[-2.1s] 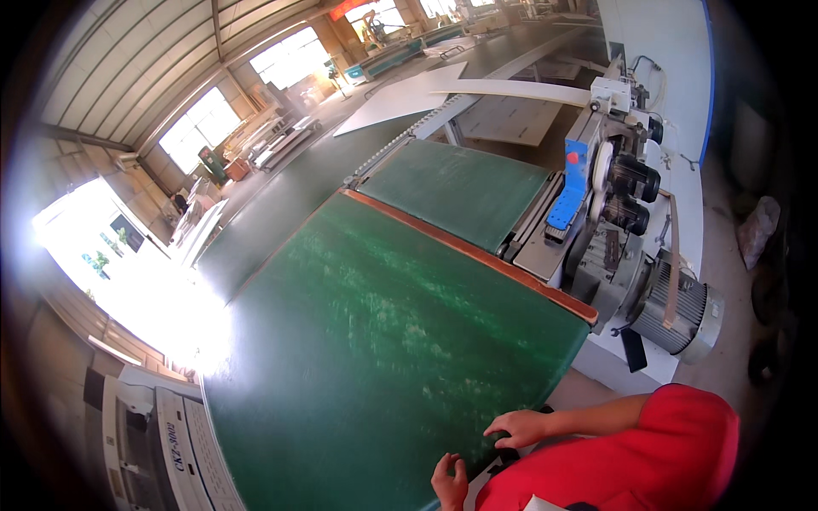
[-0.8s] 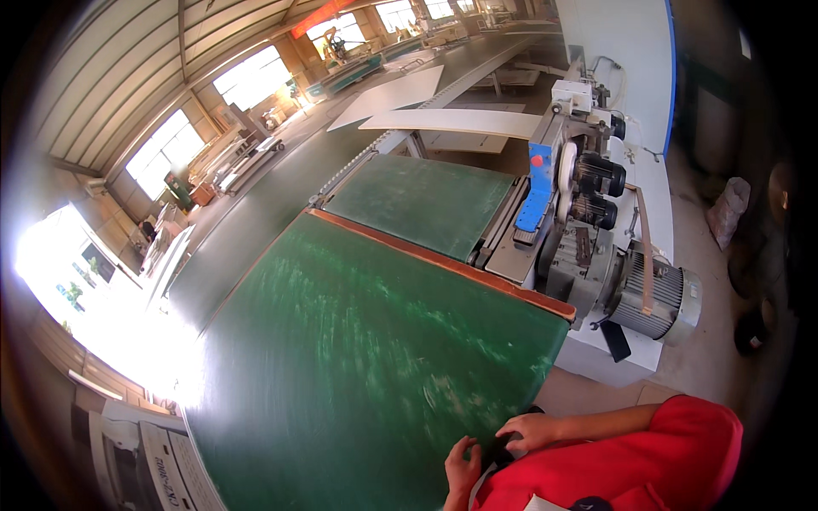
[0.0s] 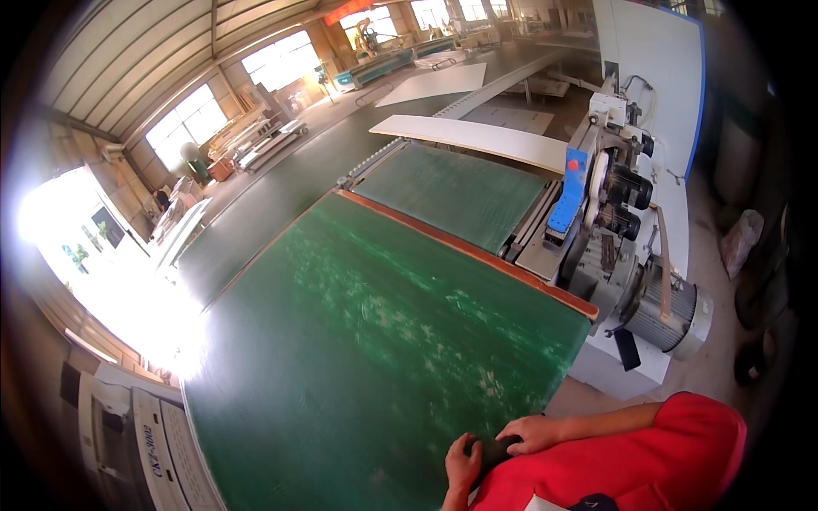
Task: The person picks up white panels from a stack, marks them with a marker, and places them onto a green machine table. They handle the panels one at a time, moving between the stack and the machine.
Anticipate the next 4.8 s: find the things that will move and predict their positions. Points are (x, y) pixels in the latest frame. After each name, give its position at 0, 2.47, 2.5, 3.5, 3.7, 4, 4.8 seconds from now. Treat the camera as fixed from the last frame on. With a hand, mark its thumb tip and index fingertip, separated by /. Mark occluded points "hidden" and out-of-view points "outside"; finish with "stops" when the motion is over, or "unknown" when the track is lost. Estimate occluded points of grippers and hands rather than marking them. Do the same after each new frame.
long narrow white panel: (473, 135) (414, 251) (407, 264) (265, 260) stops
left hand: (477, 443)/(469, 435) (494, 385)/(464, 393) (492, 391)/(464, 398) outside outside unknown
right hand: (510, 452)/(499, 440) (495, 310)/(492, 295) (497, 313)/(491, 298) outside outside outside outside

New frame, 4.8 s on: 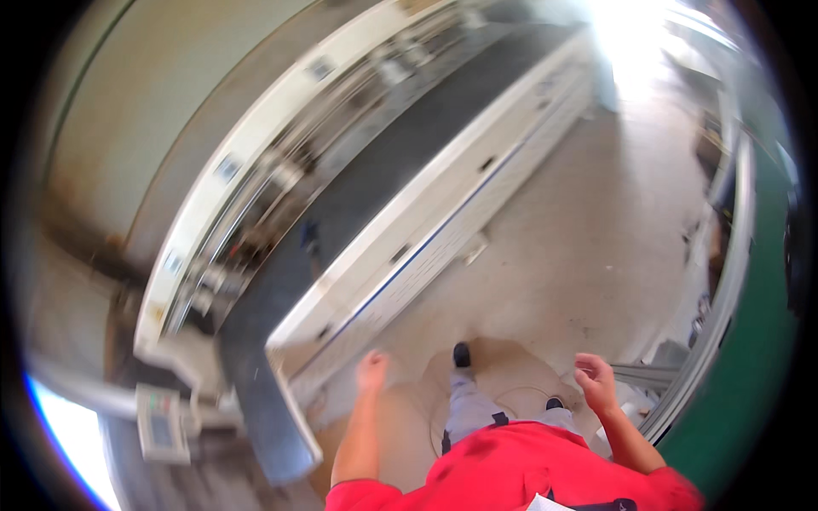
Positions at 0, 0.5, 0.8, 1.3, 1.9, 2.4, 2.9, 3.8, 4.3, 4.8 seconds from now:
blue and black air blow gun: (311, 239) (302, 241) (320, 239) (512, 498) outside hidden hidden hidden hidden (635, 485)
left hand: (381, 360)/(374, 357) (323, 269)/(314, 269) (344, 268)/(337, 262) (463, 444)/(496, 443) outside outside unknown
right hand: (574, 374)/(575, 358) (466, 361)/(478, 351) (473, 366)/(487, 357) (540, 484)/(538, 474) outside unknown

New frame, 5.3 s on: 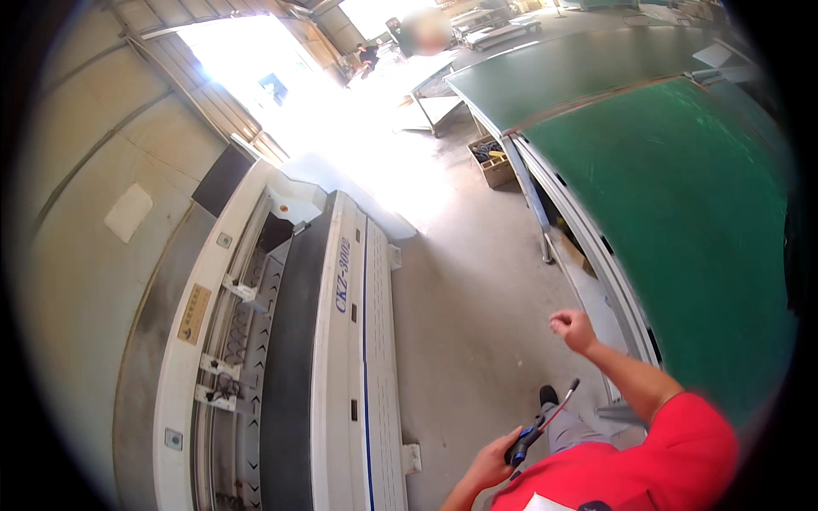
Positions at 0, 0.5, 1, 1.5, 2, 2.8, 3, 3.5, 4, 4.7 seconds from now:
blue and black air blow gun: (530, 434) (441, 292) (401, 170) (393, 140) (388, 103) (390, 93) (405, 84) (432, 73) (437, 62) (431, 67)
left hand: (521, 455)/(520, 428) (444, 304)/(434, 290) (400, 177)/(398, 171) (393, 144)/(391, 140) (387, 106)/(385, 103) (395, 94)/(394, 94) (406, 85)/(406, 85) (433, 72)/(433, 73) (436, 61)/(436, 62) (429, 65)/(429, 67)
right hand: (555, 324)/(553, 322) (482, 245)/(482, 245) (473, 190)/(475, 191) (425, 125)/(427, 127) (432, 109)/(434, 110) (437, 75)/(438, 76) (447, 71)/(449, 72) (457, 60)/(458, 59) stops

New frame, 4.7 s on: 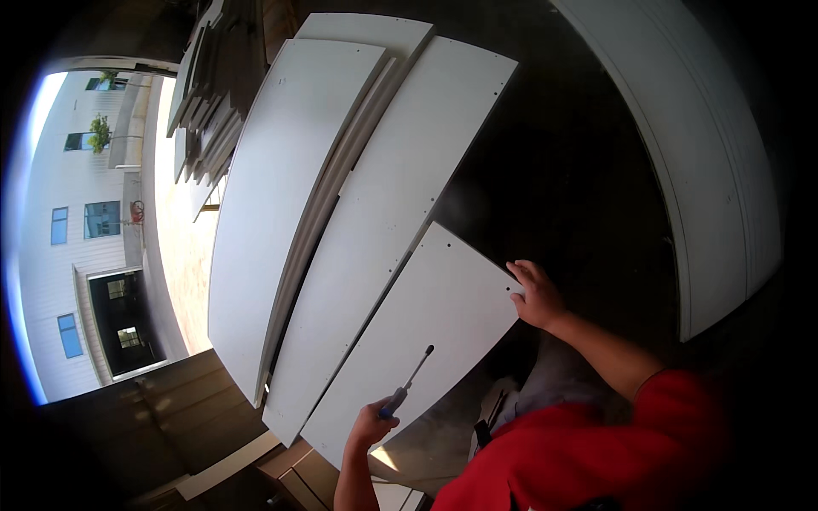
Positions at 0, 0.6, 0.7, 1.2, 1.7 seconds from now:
blue and black air blow gun: (396, 399) (378, 494) (373, 501) outside outside
left hand: (386, 415)/(384, 400) (387, 505)/(384, 499) (385, 510)/(380, 503) outside outside
right hand: (514, 295)/(510, 268) (421, 359)/(407, 338) (400, 359)/(388, 340) (343, 476)/(334, 476) outside

